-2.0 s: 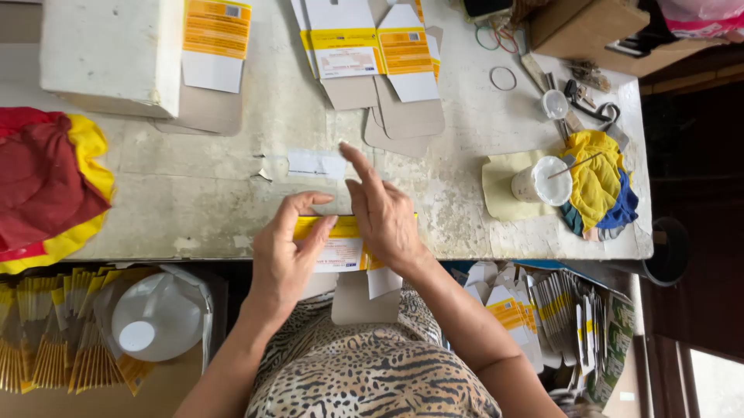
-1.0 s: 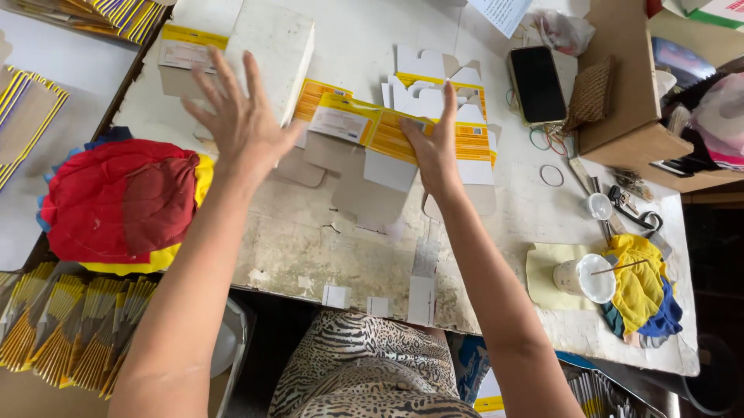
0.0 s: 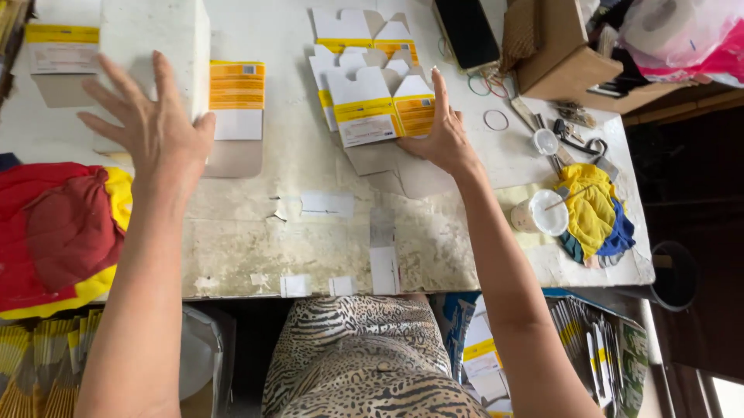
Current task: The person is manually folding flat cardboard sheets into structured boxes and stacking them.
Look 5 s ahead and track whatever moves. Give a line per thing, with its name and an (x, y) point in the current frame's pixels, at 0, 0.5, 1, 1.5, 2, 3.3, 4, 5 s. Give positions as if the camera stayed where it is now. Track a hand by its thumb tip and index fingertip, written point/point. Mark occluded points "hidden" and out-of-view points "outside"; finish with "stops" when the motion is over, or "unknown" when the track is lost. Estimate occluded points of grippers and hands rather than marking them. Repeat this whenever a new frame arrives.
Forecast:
white rectangular block: (153, 58) (150, 108) stops
yellow and white carton: (393, 118) (391, 235) (397, 252) (385, 256) (381, 260) (377, 264) (387, 292) (363, 280)
left hand: (215, 114)/(161, 58) (362, 203)/(371, 203) (363, 237)/(345, 196) (349, 243)/(335, 196) (362, 265)/(343, 225) (345, 257)/(331, 245) (349, 268)/(354, 266) (341, 253)/(340, 239)
right hand: (400, 145)/(440, 69) (415, 289)/(457, 169) (415, 247)/(473, 194) (540, 227)/(524, 211) (448, 224)/(436, 212) (394, 248)/(406, 206) (466, 230)/(497, 203) (376, 218)/(380, 183)

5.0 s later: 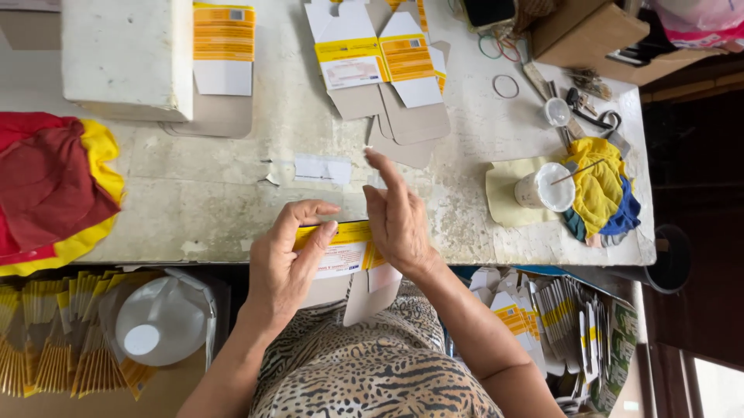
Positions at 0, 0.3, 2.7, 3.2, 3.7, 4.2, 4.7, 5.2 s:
yellow and white carton: (351, 255) (320, 208) (269, 79) stops
yellow and white carton: (381, 63) (381, 63) (408, 163) (407, 262) (394, 260) (430, 272) (386, 255) (392, 252)
left hand: (328, 225)/(328, 211) (248, 176)/(254, 162) unknown
right hand: (368, 191)/(372, 153) (364, 153)/(383, 103) (434, 200)/(507, 141) (450, 318)/(515, 230) (447, 261)/(473, 218) (465, 251)/(521, 203) (595, 237)/(573, 221) (461, 220)/(441, 207)

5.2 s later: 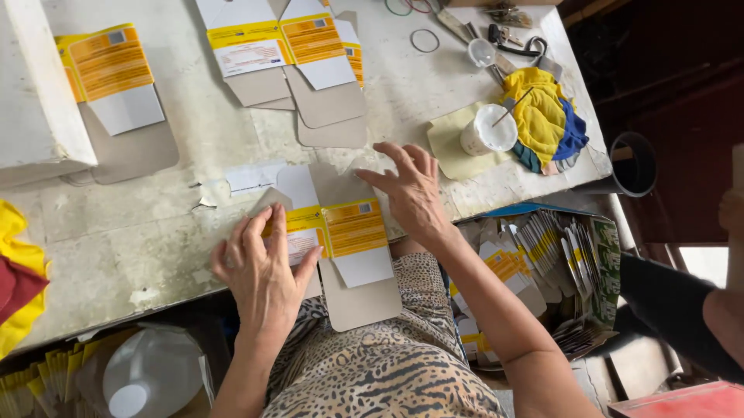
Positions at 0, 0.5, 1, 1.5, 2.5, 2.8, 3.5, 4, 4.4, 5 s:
white rectangular block: (37, 93) (37, 93) (37, 93) (37, 93) (37, 93) (37, 93) (37, 93) outside outside (41, 113)
yellow and white carton: (325, 235) (326, 235) (327, 244) (299, 253) (305, 273) (292, 263) (181, 92) (97, 81) (115, 90) (115, 90)
yellow and white carton: (282, 44) (282, 44) (282, 44) (282, 44) (282, 44) (282, 44) (282, 44) (282, 44) (278, 60) (295, 184)
left hand: (321, 252)/(277, 210) (322, 254)/(277, 226) (321, 259)/(274, 235) (262, 254)/(257, 229) (261, 255)/(252, 255) (245, 254)/(233, 241) (73, 108)/outside (53, 120)/outside (55, 105)/outside (263, 163)/(231, 120)
right hand: (388, 180)/(362, 173) (375, 176)/(349, 173) (340, 205)/(289, 180) (327, 208)/(326, 166) (332, 215)/(327, 175) (305, 190)/(303, 137) (226, 45)/outside (118, 31)/outside (315, 97)/(338, 4) (365, 212)/(407, 113)

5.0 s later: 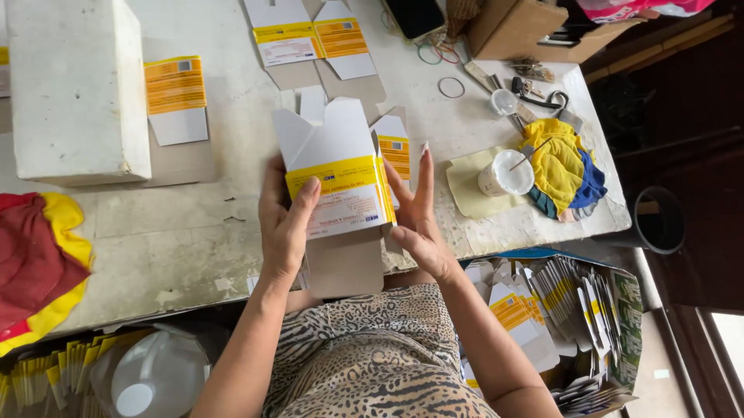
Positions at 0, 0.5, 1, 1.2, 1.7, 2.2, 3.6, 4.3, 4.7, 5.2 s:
yellow and white carton: (339, 197) (344, 244) (370, 252) (396, 256) (368, 255) (357, 255) (326, 262) (343, 298) (319, 282) (255, 242)
left hand: (310, 180)/(286, 144) (292, 219)/(297, 201) (318, 253)/(285, 209) (333, 256)/(302, 208) (317, 256)/(309, 222) (341, 268)/(306, 230) (306, 255)/(300, 243) (314, 280)/(318, 281) (299, 266)/(289, 246) (200, 223)/(187, 193)
right hand: (391, 230)/(432, 149) (376, 227)/(411, 162) (393, 240)/(455, 180) (402, 239)/(456, 170) (546, 201)/(520, 187) (412, 208)/(393, 200) (365, 225)/(386, 183) (391, 237)/(411, 193) (325, 230)/(307, 200) (295, 172)/(290, 132)

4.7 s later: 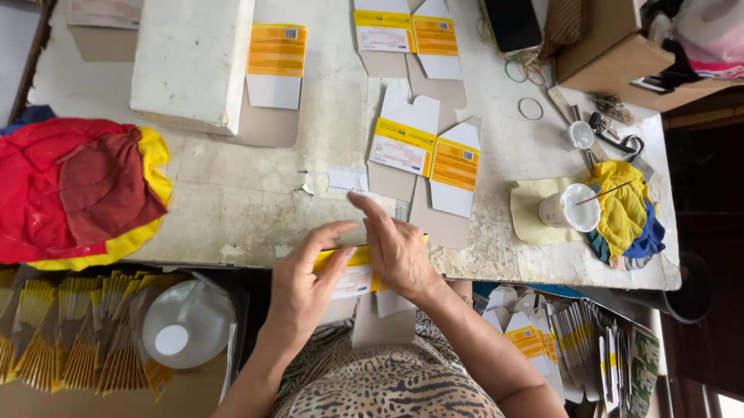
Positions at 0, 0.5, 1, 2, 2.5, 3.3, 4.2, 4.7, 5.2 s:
white rectangular block: (192, 64) (192, 64) (178, 18) (191, 77) stops
yellow and white carton: (366, 273) (328, 219) (292, 60) (266, 80) stops
yellow and white carton: (432, 158) (432, 158) (432, 158) (432, 158) (415, 193) (394, 236) (387, 255) (391, 256) (394, 256)
left hand: (345, 253)/(341, 230) (273, 187)/(269, 155) (219, 63)/outside (361, 133)/(356, 100) (365, 178)/(367, 142) (354, 226)/(345, 194) (363, 257)/(352, 215) (376, 264)/(354, 216) (382, 262)/(351, 232)
right hand: (374, 223)/(366, 190) (362, 159)/(373, 120) (328, 39)/outside (456, 175)/(497, 130) (446, 202)/(506, 166) (421, 228)/(475, 186) (560, 219)/(552, 201) (463, 219)/(442, 212) (395, 229)/(369, 204)

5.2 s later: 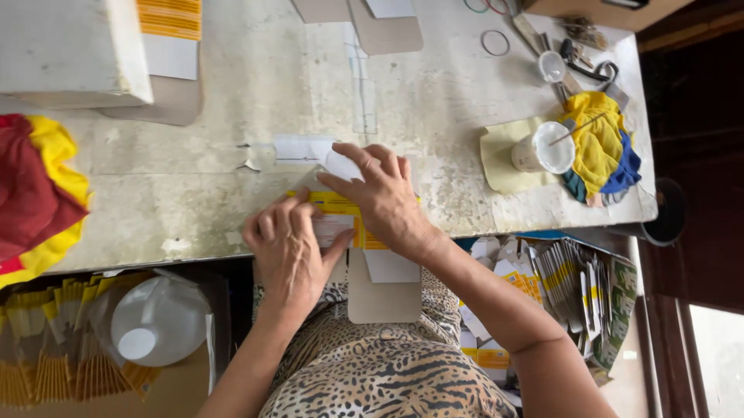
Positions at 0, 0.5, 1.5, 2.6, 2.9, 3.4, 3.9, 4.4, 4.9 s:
yellow and white carton: (360, 230) (346, 233) (355, 265) (378, 253) (356, 264) (395, 266) (397, 267) (412, 261) (432, 275)
left hand: (349, 238)/(309, 211) (309, 225)/(300, 213) (318, 239)/(316, 234) (371, 262)/(384, 204) (368, 270)/(387, 187) (432, 249)/(436, 189) (404, 253)/(435, 215) (443, 239)/(430, 202) (434, 241)/(465, 246)
right hand: (357, 201)/(323, 178) (381, 204)/(425, 153) (396, 205)/(407, 168) (389, 265)/(441, 160) (383, 264)/(432, 165) (424, 264)/(474, 169) (400, 258)/(471, 214) (444, 269)/(500, 203) (553, 184)/(528, 166)

